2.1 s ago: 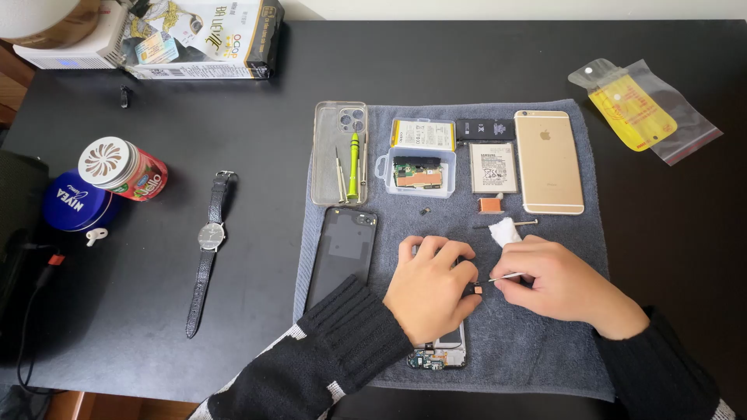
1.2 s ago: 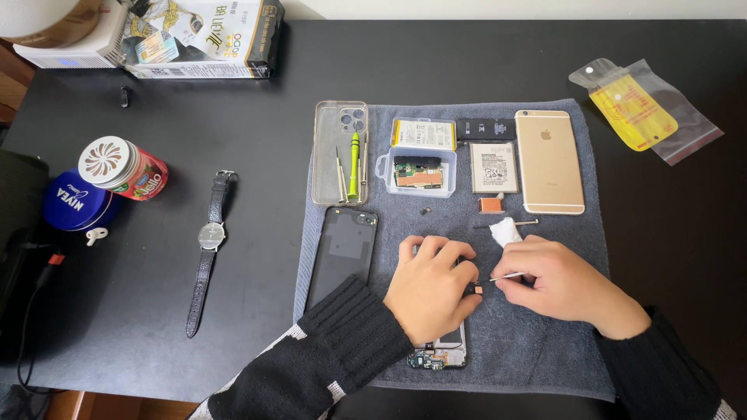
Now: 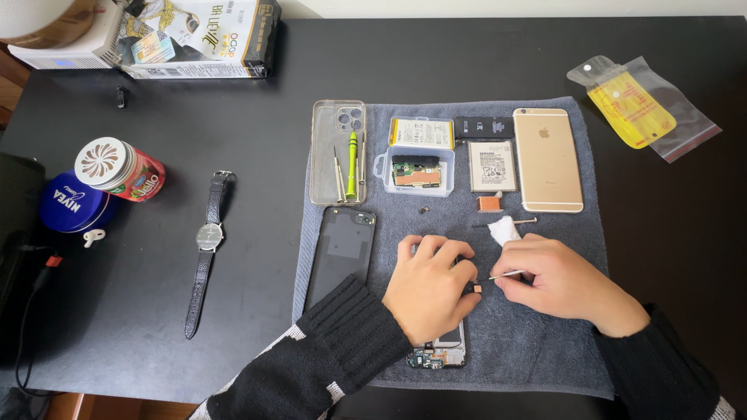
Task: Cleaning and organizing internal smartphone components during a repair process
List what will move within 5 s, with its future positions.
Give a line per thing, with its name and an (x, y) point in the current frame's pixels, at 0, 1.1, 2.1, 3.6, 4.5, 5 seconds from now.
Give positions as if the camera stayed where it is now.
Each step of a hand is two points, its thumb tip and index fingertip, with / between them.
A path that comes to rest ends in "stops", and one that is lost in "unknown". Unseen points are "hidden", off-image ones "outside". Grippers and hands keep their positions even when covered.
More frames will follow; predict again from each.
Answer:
thin metal tool: (505, 274) (504, 275) (521, 269) (509, 276) stops

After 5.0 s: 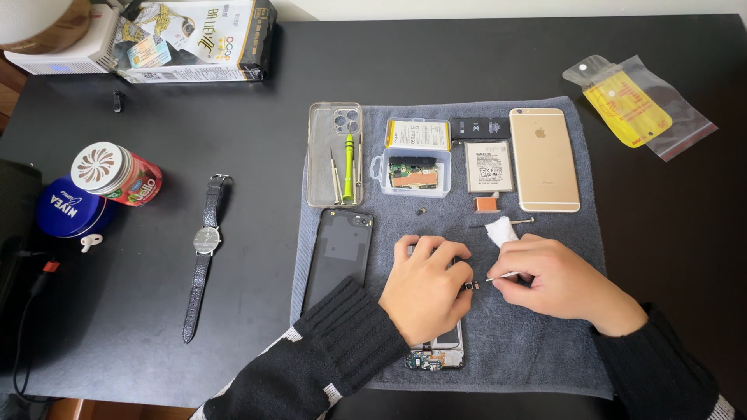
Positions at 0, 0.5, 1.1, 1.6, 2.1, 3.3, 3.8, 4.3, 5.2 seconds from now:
thin metal tool: (503, 276) (502, 277) (499, 280) (524, 278) (515, 286) hidden hidden hidden hidden
white cleaning wipe: (501, 231) (501, 231) (501, 231) (501, 231) (507, 235) (509, 282) (510, 282) (508, 272) (498, 284)
left hand: (468, 290)/(462, 283) (468, 291)/(462, 282) (465, 292)/(461, 284) (466, 290)/(461, 283) (465, 290)/(461, 284) (484, 278)/(484, 279) (487, 282)/(476, 283) (479, 281)/(485, 267) (470, 301)/(459, 285)
right hand: (496, 282)/(509, 293) (496, 283)/(507, 292) (490, 283)/(497, 295) (520, 281)/(531, 281) (501, 243)/(519, 240) (489, 292)/(494, 288) (495, 294)/(498, 290) (492, 279)/(491, 274) (484, 281)/(486, 286)

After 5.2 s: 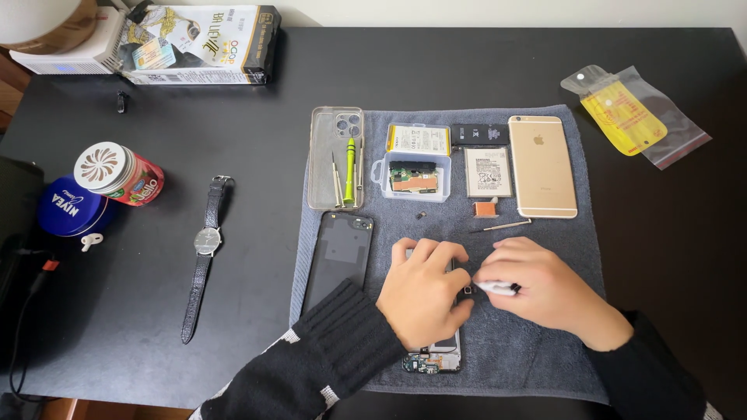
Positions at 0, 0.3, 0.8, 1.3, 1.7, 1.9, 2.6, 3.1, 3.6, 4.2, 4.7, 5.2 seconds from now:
white cleaning wipe: (496, 287) (493, 292) (489, 299) stops

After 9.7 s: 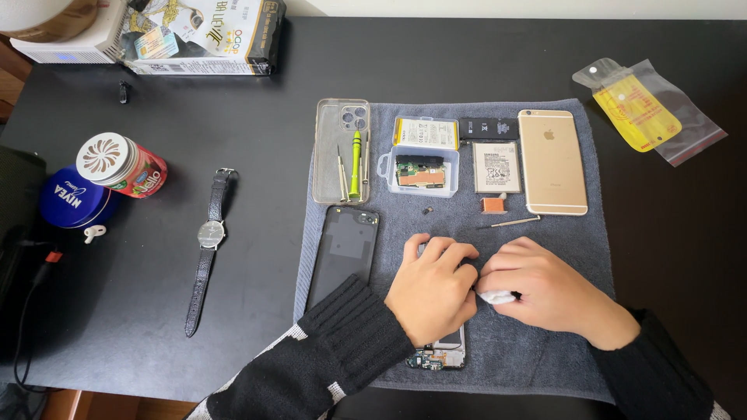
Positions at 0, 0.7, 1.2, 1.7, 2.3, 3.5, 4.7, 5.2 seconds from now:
white cleaning wipe: (497, 297) (497, 298) (497, 297) (499, 295) (496, 295) (495, 295) (492, 273) (496, 265)
small phone camera module: hidden hidden hidden hidden hidden hidden (413, 236) (402, 223)
left hand: (470, 292)/(464, 282) (471, 292)/(464, 282) (471, 292)/(464, 282) (470, 292)/(464, 282) (471, 292)/(465, 282) (470, 291)/(465, 281) (406, 242)/(401, 237) (394, 221)/(392, 220)
right hand: (490, 293)/(483, 298) (490, 293)/(483, 297) (490, 293)/(483, 297) (491, 292)/(488, 296) (490, 292)/(486, 297) (489, 292)/(484, 295) (489, 279)/(485, 275) (496, 269)/(493, 267)

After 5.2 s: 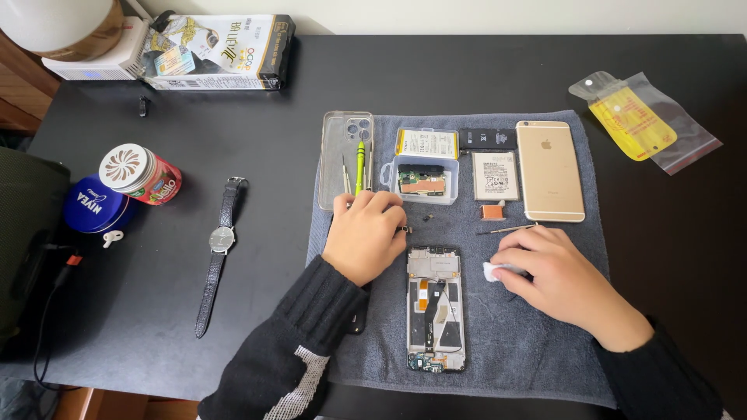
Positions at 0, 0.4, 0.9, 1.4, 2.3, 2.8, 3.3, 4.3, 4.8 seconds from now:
white cleaning wipe: (496, 271) (499, 270) (499, 269) (499, 270) (499, 269) (499, 270) (499, 265) (519, 280) (507, 284)
tiny black phone component: (427, 217) (427, 217) (427, 217) (427, 217) (427, 217) (427, 217) (427, 217) (427, 217) (483, 290)
left hand: (397, 227)/(395, 227) (403, 233)/(394, 227) (387, 227)/(384, 229) (404, 225)/(391, 225) (418, 225)/(420, 234) (420, 236)/(440, 230) (456, 306)/(485, 302) (475, 298)/(463, 296) (473, 304)/(462, 305)
right hand: (496, 275)/(494, 272) (496, 276)/(494, 270) (495, 275)/(493, 265) (495, 276)/(492, 265) (496, 275)/(493, 265) (499, 284)/(492, 265) (500, 273)/(492, 261) (508, 280)/(523, 293) (496, 289)/(501, 291)

